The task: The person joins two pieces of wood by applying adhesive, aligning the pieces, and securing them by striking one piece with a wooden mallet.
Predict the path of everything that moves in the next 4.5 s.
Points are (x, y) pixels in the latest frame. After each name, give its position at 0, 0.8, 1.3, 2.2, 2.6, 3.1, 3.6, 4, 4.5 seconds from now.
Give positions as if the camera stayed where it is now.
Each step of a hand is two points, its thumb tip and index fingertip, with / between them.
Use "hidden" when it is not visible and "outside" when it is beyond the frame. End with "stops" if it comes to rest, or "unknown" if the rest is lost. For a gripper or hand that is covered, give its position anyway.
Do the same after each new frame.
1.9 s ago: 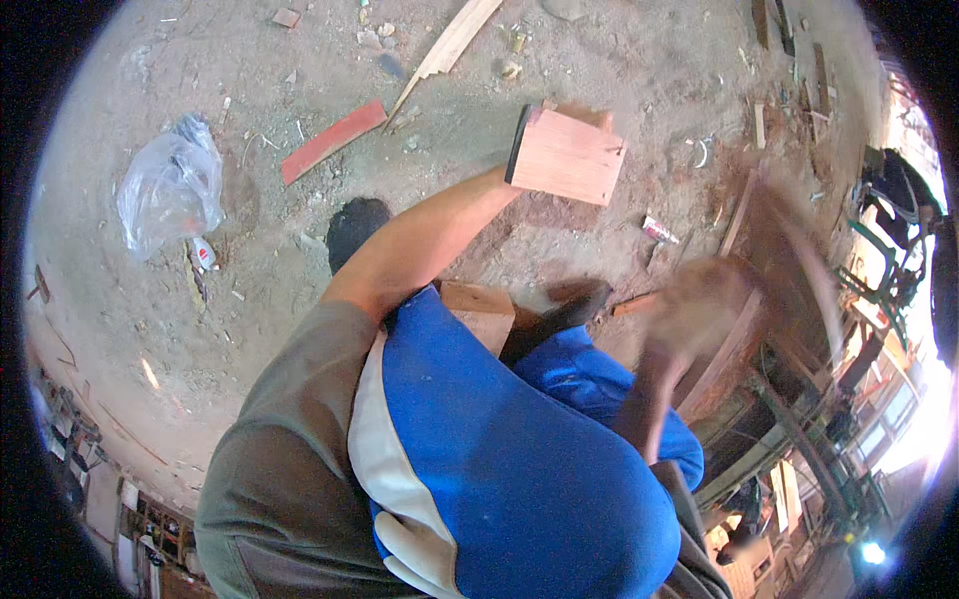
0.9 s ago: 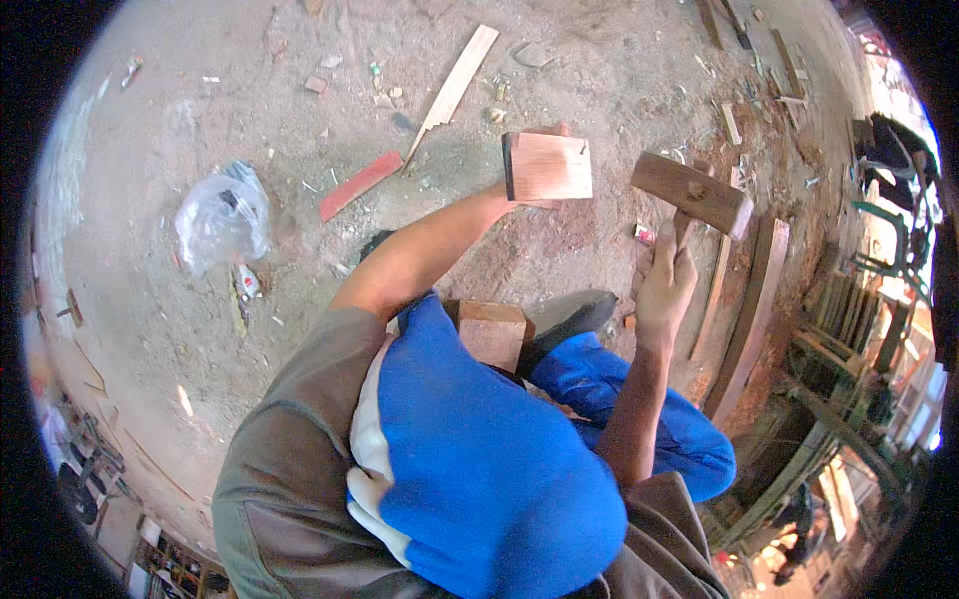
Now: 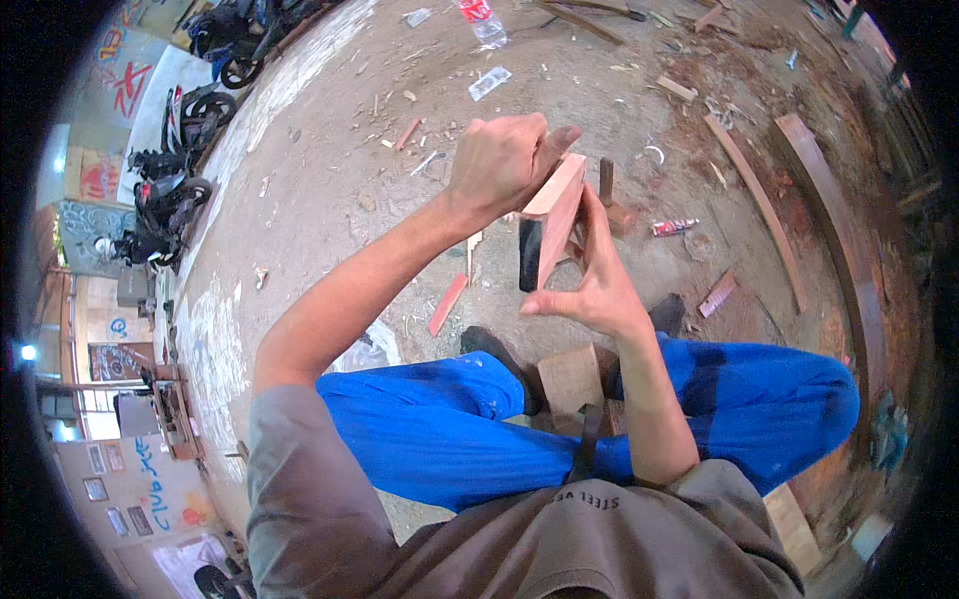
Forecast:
L-shaped joined wooden boards: (551, 222) (563, 226) (569, 228) (539, 222) (542, 231) (526, 233) (551, 259) (534, 276) (381, 246)
left hand: (580, 140)/(530, 151) (484, 241)/(484, 234) (483, 267)/(488, 242) (453, 240)/(459, 221) (458, 235)/(457, 201) (470, 261)/(465, 196) (490, 322)/(506, 190) (510, 312)/(528, 221) (385, 231)/(366, 197)
right hand: (518, 305)/(575, 175) (650, 283)/(580, 214) (619, 360)/(592, 200) (566, 358)/(590, 190) (578, 265)/(570, 217) (552, 310)/(589, 209) (566, 302)/(578, 219) (540, 317)/(549, 233) (564, 294)/(582, 247)

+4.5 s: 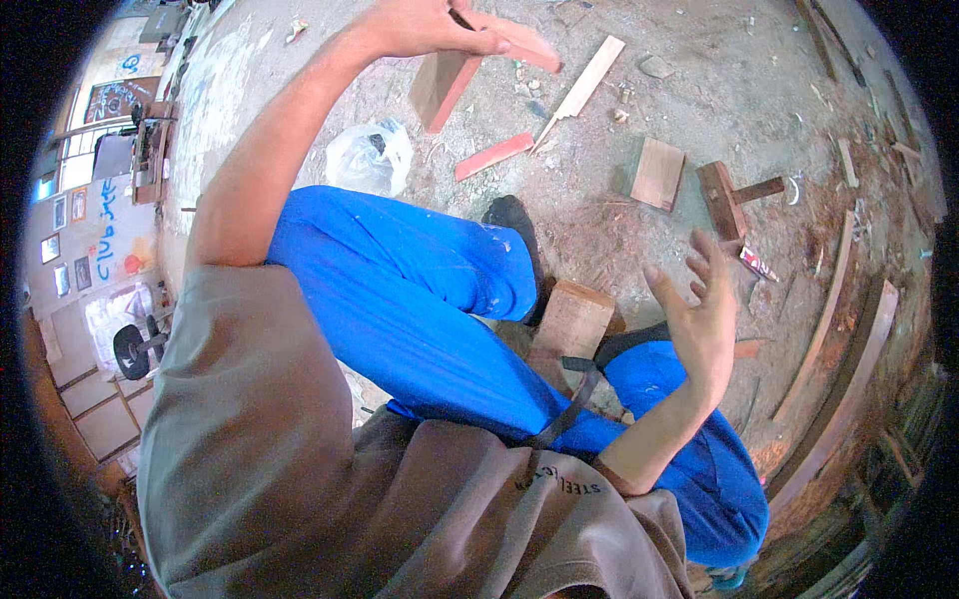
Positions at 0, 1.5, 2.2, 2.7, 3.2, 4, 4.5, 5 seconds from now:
L-shaped joined wooden boards: (468, 63) (415, 163) (466, 121) (496, 150) (486, 140) (491, 142) (499, 149) (500, 151)
single wooden board with dark edge: (656, 174) (661, 169) (572, 122) (537, 138) (543, 126) (520, 142) stops
left hand: (486, 49)/outside (391, 143)/(398, 142) (430, 100)/(453, 117) (481, 149)/(486, 136) (471, 176)/(479, 127) (504, 168)/(489, 103) (508, 179)/(501, 116) (511, 181)/(500, 112)
right hand: (651, 273)/(698, 237) (628, 185)/(680, 176) (589, 117)/(591, 116) (542, 139)/(540, 126) (533, 161)/(531, 112) (524, 165)/(502, 118) stops

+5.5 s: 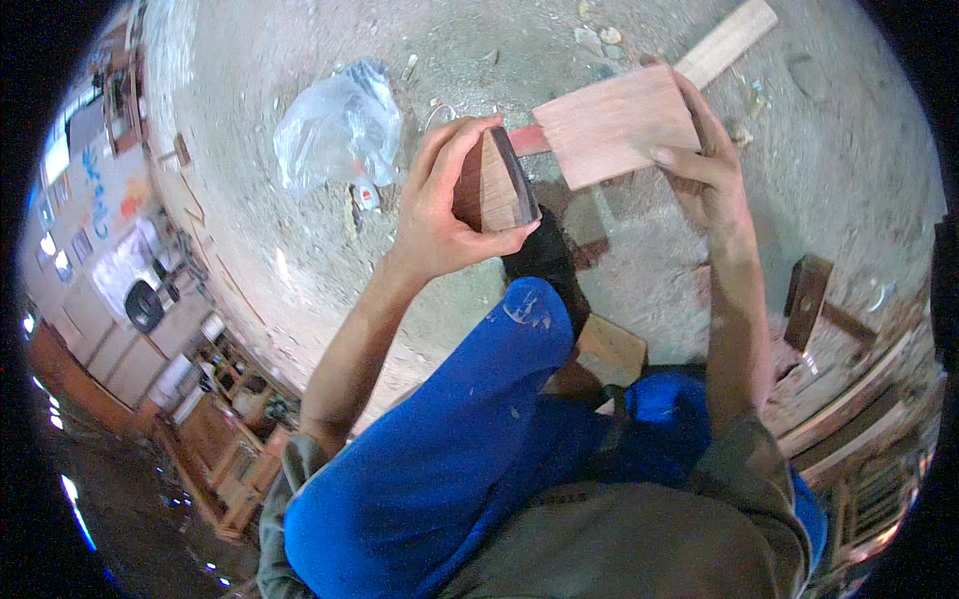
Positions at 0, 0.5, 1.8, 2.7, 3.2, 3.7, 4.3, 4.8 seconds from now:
L-shaped joined wooden boards: (494, 183) (470, 185) (475, 193) (567, 209) (527, 171) (506, 196) (540, 187) (515, 196)
single wooden board with dark edge: (617, 124) (572, 148) (568, 157) hidden hidden hidden hidden hidden
left hand: (526, 222)/(495, 122) (513, 224)/(466, 124) (513, 234)/(474, 129) (569, 242)/(567, 145) (579, 229)/(574, 148) (594, 216)/(584, 147) (615, 234)/(626, 206) (600, 229)/(589, 174)
right hand: (661, 149)/(657, 70) (602, 156)/(583, 123) (583, 162)/(561, 127) (598, 187)/(594, 119) (591, 203)/(595, 135) (608, 213)/(602, 135) (352, 145)/(354, 144) (370, 101)/(373, 97)

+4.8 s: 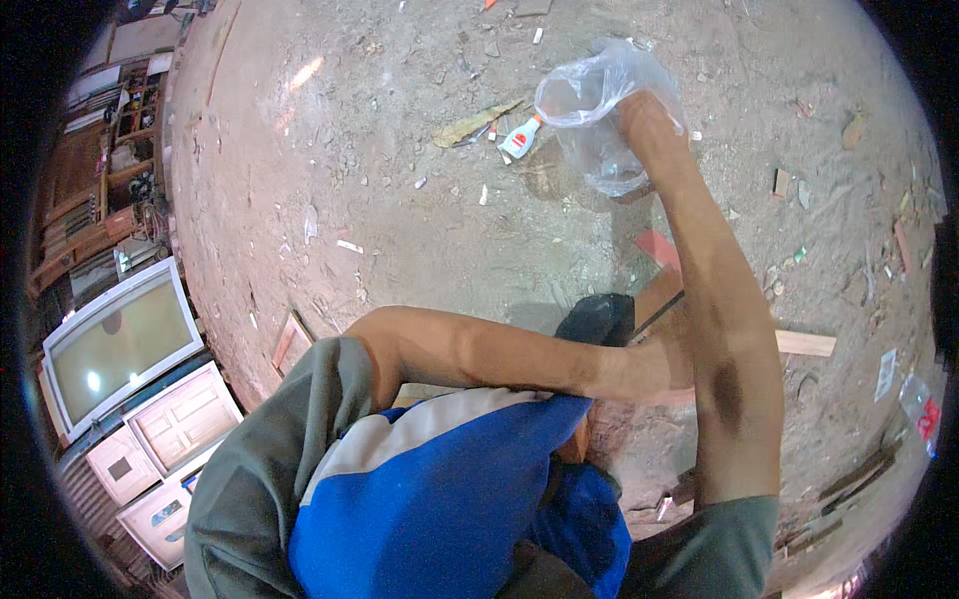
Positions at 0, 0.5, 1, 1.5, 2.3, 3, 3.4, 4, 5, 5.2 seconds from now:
wooden mallet: (685, 488) (685, 488) (685, 488) (685, 488) (685, 488) (685, 488) (685, 488) (685, 488) (714, 522) (700, 463)
L-shaped joined wooden boards: (659, 307) (670, 310) (689, 335) (686, 335) (683, 329) (699, 344) (695, 339) stops
small metal nail: hidden hidden (693, 442) (692, 392) (694, 386) (696, 404) (694, 401) (698, 396) stops
left hand: (697, 389)/(725, 361) (689, 374)/(714, 349) (685, 378)/(745, 356) (696, 372)/(741, 357) (692, 367)/(743, 355) (690, 402)/(712, 403) (683, 389)/(703, 396) (681, 394)/(702, 393) stops
right hand: (621, 88)/(618, 84) (620, 135)/(618, 127) (714, 437)/(733, 408) (696, 404)/(708, 395) (693, 398)/(706, 392) (691, 401)/(702, 394) (691, 398)/(701, 394) (698, 433)/(733, 424) (670, 507)/(686, 496) (645, 485)/(651, 482)

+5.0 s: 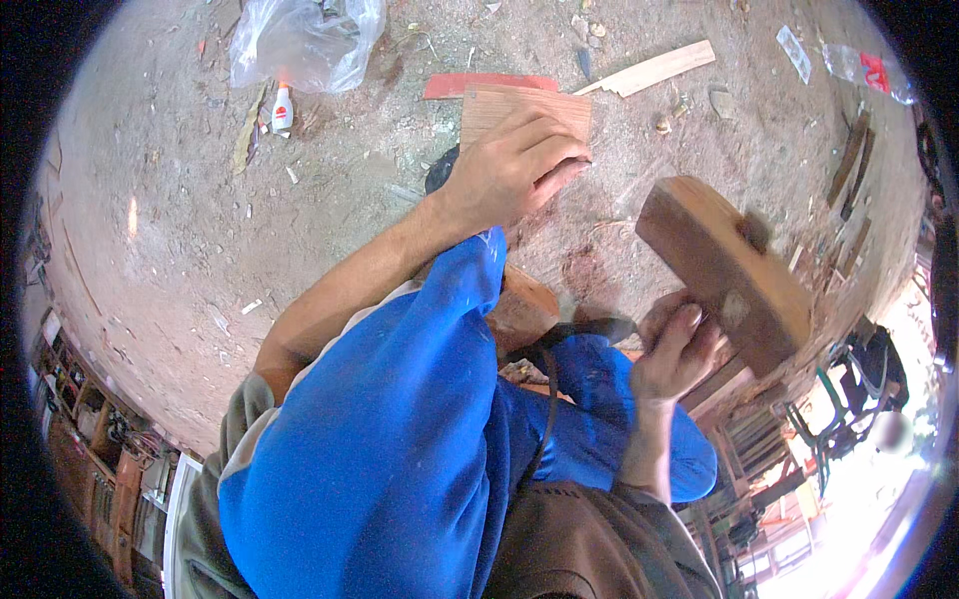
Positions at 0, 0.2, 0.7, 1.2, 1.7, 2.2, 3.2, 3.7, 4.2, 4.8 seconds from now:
wooden mallet: (725, 274) (653, 226) (731, 280) (649, 224) (695, 289) (714, 268) (698, 300) (706, 307) (644, 266) (582, 236)
L-shaped joined wooden boards: (526, 117) (521, 118) (527, 114) (523, 114) (531, 116) (528, 114) (539, 115) (544, 111) (556, 113) (547, 128)
left hand: (572, 172)/(579, 155) (568, 173)/(575, 155) (572, 172)/(575, 157) (566, 170)/(564, 154) (568, 171)/(570, 153) (566, 166)/(566, 150) (570, 169)/(564, 155) (578, 162)/(576, 151) (571, 157)/(575, 147) (533, 168)/(585, 87)
right hand: (665, 293)/(675, 271) (618, 291)/(622, 283) (656, 296)/(658, 274) (607, 275)/(611, 258) (605, 299)/(620, 279) (609, 292)/(624, 268) (614, 296)/(613, 307) (601, 303)/(599, 314) (617, 300)/(621, 293) (577, 267)/(581, 261)

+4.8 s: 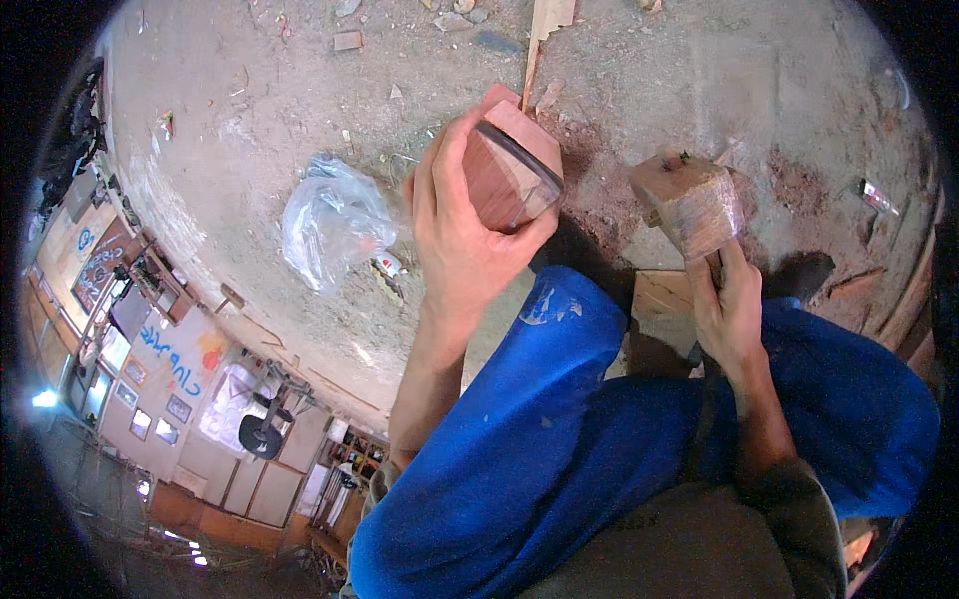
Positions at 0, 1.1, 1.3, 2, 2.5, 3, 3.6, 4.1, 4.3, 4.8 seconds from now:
wooden mallet: (689, 204) (687, 187) (672, 178) (697, 196) (815, 228) (701, 191) (669, 227) (686, 189) (723, 232) (746, 202)
L-shaped joined wooden boards: (505, 177) (502, 188) (504, 180) (517, 190) (516, 182) (520, 184) (527, 180) (526, 181) (537, 181) (530, 177)
left hand: (549, 204)/(475, 114) (530, 198)/(505, 109) (521, 176)/(539, 141) (549, 171)/(547, 142) (558, 176)/(551, 154) (554, 160)/(548, 139) (563, 158)/(557, 132) (567, 153)/(559, 130) (561, 149)/(562, 131) (548, 139)/(551, 122)
right hand: (694, 255)/(700, 239) (690, 255)/(695, 230) (677, 244)/(683, 226) (697, 273)/(699, 264) (779, 298)/(760, 289) (704, 295)/(712, 284) (650, 316)/(668, 304) (675, 291)/(692, 260) (671, 318)/(683, 297) (668, 293)/(701, 280)

